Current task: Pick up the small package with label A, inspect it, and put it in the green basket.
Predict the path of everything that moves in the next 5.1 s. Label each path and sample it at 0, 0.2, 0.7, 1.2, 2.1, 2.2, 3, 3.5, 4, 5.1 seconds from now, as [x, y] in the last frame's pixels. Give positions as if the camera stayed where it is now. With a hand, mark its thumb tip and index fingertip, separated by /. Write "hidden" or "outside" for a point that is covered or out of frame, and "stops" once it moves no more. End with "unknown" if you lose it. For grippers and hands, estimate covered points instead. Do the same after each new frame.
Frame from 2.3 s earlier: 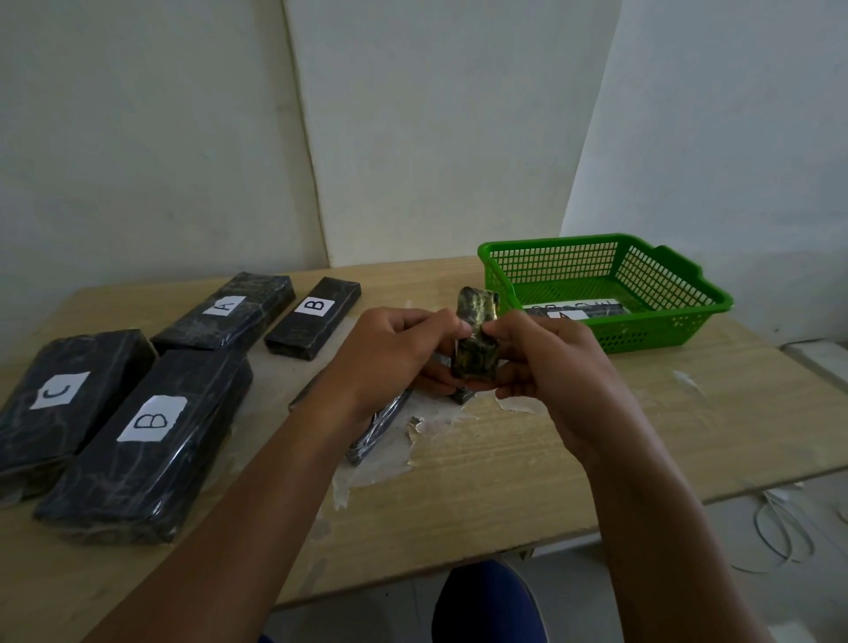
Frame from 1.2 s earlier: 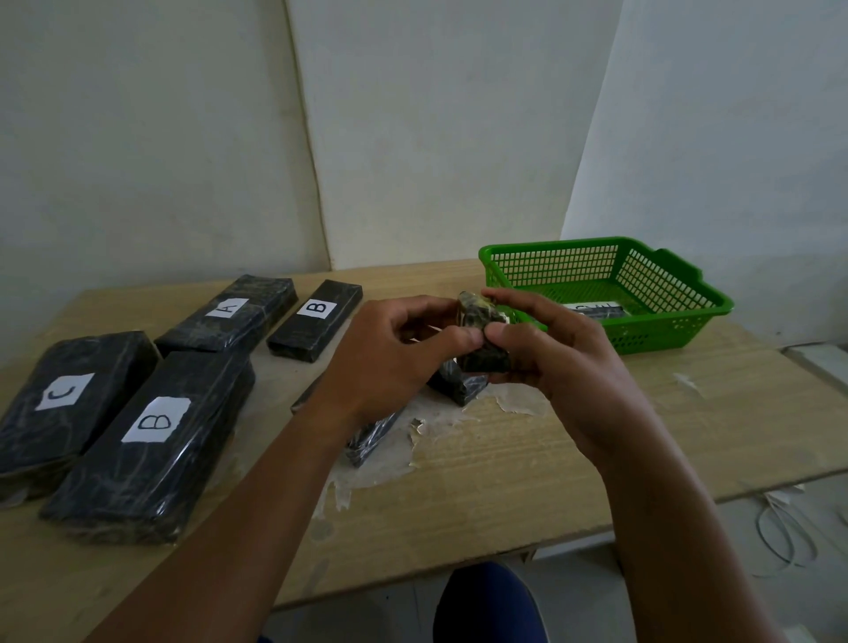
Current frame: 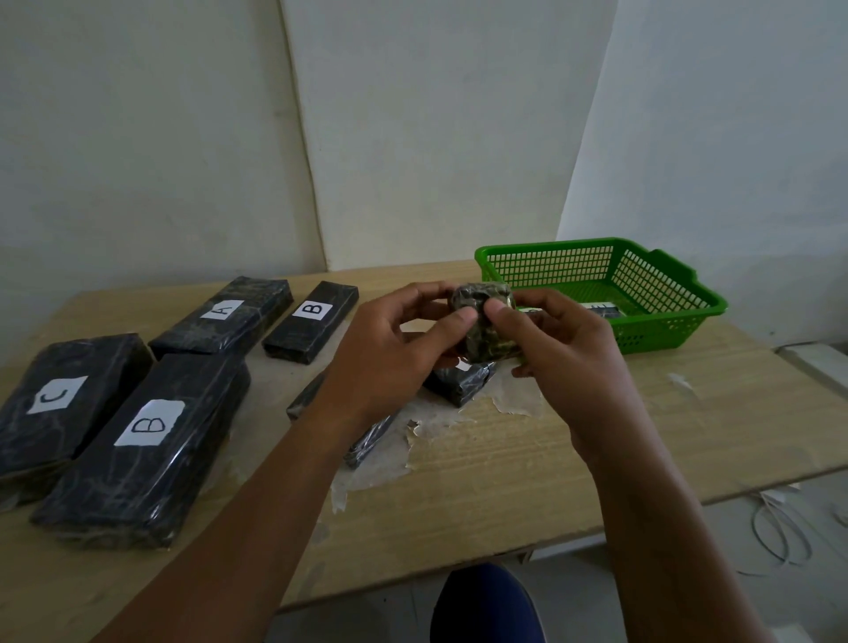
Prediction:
small black wrapped package labeled A: [482, 321] [479, 324] [477, 323] [475, 319] [491, 320] [492, 319] [586, 281] [661, 281] [652, 312] [653, 311]
left hand: [467, 310]/[465, 290] [462, 311]/[460, 281] [458, 310]/[462, 280] [449, 321]/[461, 308] [480, 355]/[468, 292] [494, 362]/[470, 292] [596, 312]/[566, 267] [667, 302]/[641, 274] [645, 318]/[644, 308] [599, 270]/[597, 271]
right hand: [494, 304]/[494, 302] [492, 315]/[492, 312] [494, 317]/[493, 307] [489, 319]/[489, 316] [535, 299]/[482, 328] [537, 301]/[482, 331] [616, 381]/[617, 385] [618, 375]/[622, 372] stops

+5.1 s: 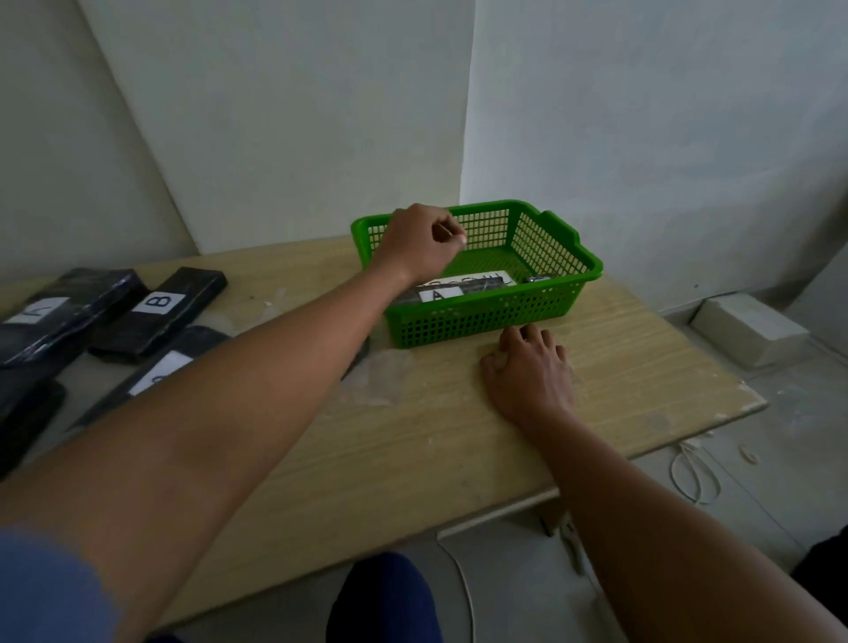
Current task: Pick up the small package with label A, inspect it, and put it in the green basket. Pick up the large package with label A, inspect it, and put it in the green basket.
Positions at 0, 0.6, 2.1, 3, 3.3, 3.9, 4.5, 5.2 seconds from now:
large black wrapped package labeled A: [162, 375] [162, 375] [185, 371] [160, 368] [193, 317] [193, 324] [188, 323] [203, 340]
left hand: [461, 239]/[461, 240] [222, 304]/[221, 312] [130, 407]/[123, 303] [90, 297]/[140, 335] [144, 363]/[168, 339] [125, 367]/[157, 369] [125, 377]/[153, 372] [135, 327]/[147, 268]
right hand: [488, 356]/[503, 350] [433, 399]/[456, 380] [127, 412]/[212, 300] [125, 411]/[158, 366] [166, 364]/[198, 343] [189, 354]/[213, 355] [170, 359]/[203, 351] [135, 318]/[196, 279]

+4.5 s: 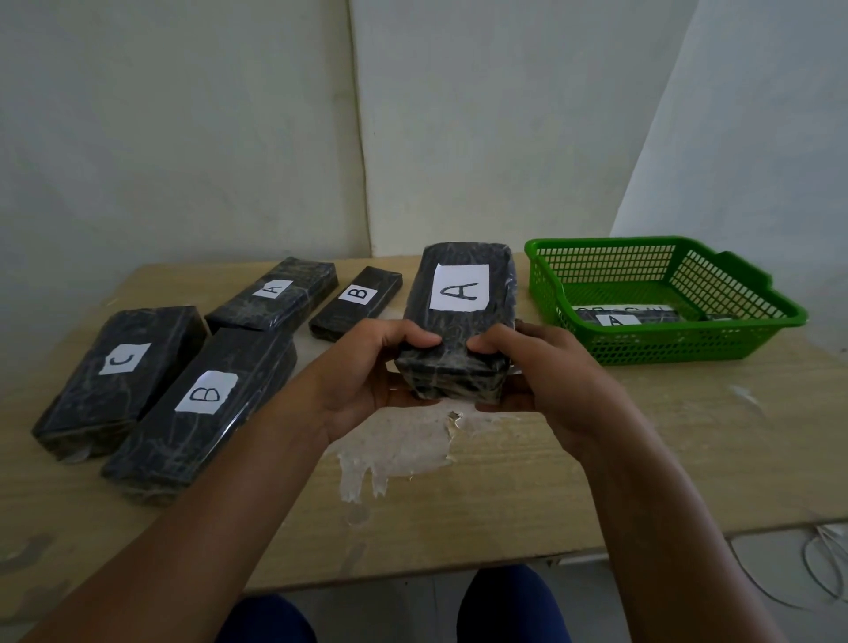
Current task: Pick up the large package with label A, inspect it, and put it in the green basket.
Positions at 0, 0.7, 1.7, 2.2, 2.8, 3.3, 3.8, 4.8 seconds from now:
large black wrapped package labeled A: [458, 316] [479, 331] [475, 323] [475, 308] [475, 326] [485, 312] [477, 331] [486, 298]
left hand: [439, 352]/[443, 352] [432, 313]/[447, 266] [457, 301]/[464, 259] [458, 291]/[459, 277] [457, 293]/[471, 329] [476, 282]/[459, 262] [463, 324]/[447, 235] [480, 320]/[464, 280]
right hand: [467, 343]/[471, 341] [507, 306]/[504, 280] [493, 318]/[490, 274] [494, 302]/[501, 272] [492, 297]/[484, 291] [502, 296]/[511, 260] [485, 331]/[505, 278] [505, 326]/[497, 296]

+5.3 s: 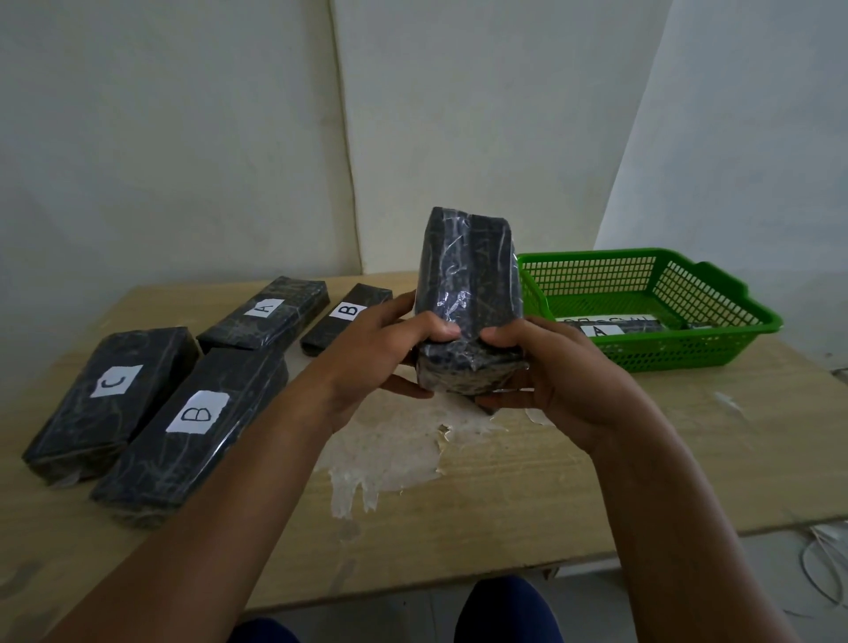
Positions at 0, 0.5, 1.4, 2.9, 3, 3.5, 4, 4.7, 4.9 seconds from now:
large black wrapped package labeled A: [468, 301] [459, 306] [473, 314] [463, 329] [464, 329] [467, 337] [472, 362] [471, 304] [469, 301]
left hand: [456, 325]/[463, 306] [439, 330]/[455, 331] [459, 320]/[436, 238] [449, 302]/[456, 321] [449, 305]/[456, 321] [442, 254]/[454, 285] [457, 319]/[448, 256] [470, 328]/[442, 295] [457, 322]/[438, 287]
right hand: [482, 340]/[476, 332] [466, 329]/[477, 327] [498, 333]/[510, 260] [481, 309]/[481, 294] [482, 309]/[482, 293] [492, 288]/[509, 246] [482, 322]/[493, 286] [487, 303]/[495, 285] [471, 331]/[486, 289]

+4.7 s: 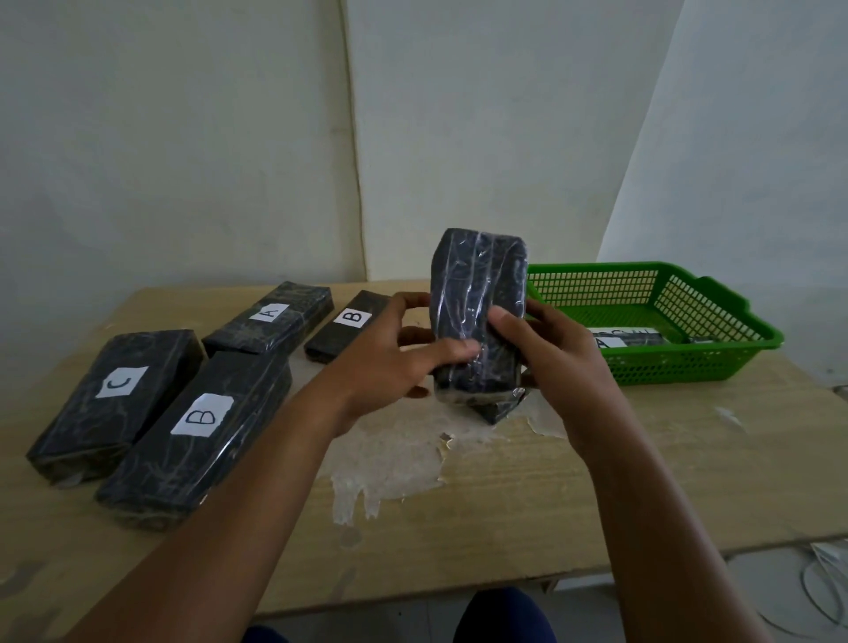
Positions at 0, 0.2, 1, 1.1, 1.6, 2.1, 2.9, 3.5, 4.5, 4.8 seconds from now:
large black wrapped package labeled A: [477, 314] [476, 311] [465, 314] [465, 312] [467, 339] [477, 355] [475, 338] [475, 311] [506, 301] [501, 315]
left hand: [477, 338]/[449, 304] [464, 331]/[445, 297] [441, 305]/[455, 326] [430, 309]/[451, 320] [480, 329]/[443, 295] [465, 314]/[452, 274] [466, 322]/[457, 308] [459, 325]/[458, 289] [427, 316]/[417, 263] [442, 347]/[454, 275]
right hand: [494, 314]/[501, 296] [477, 341]/[492, 299] [515, 313]/[493, 298] [507, 323]/[512, 290] [515, 299]/[525, 285] [508, 331]/[518, 274] [491, 342]/[493, 296] [494, 335]/[488, 330] [514, 305]/[533, 297] [538, 306]/[524, 319]

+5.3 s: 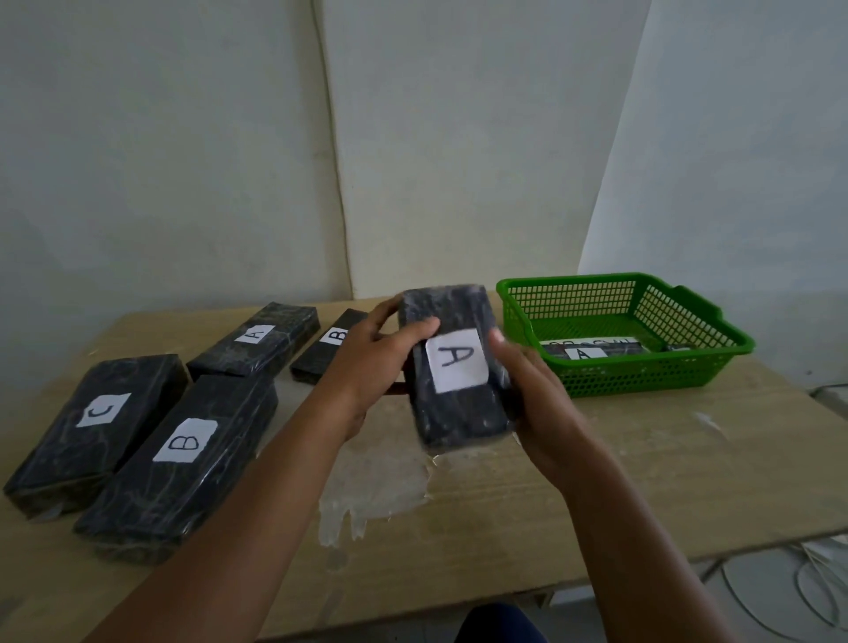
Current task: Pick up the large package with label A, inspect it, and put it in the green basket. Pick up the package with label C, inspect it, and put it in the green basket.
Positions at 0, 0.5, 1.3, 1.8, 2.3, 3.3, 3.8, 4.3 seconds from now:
large black wrapped package labeled A: [456, 366] [491, 372] [592, 261] [584, 303] [565, 308] [558, 309] stops
small black wrapped package labeled C: [478, 405] [478, 405] [478, 405] [478, 405] [478, 405] [477, 400] [458, 424] [455, 454]
left hand: [437, 316]/[431, 300] [454, 363]/[452, 306] [575, 264]/[550, 242] [576, 304]/[555, 283] [545, 317]/[525, 299] [498, 380]/[477, 371] [460, 404]/[446, 384] [441, 421]/[432, 396]
right hand: [477, 335]/[473, 346] [535, 324]/[501, 350] [577, 422]/[584, 414] [577, 419]/[583, 414] [578, 418]/[584, 410] [576, 422]/[585, 414] [547, 441]/[559, 425] [478, 427]/[482, 408]

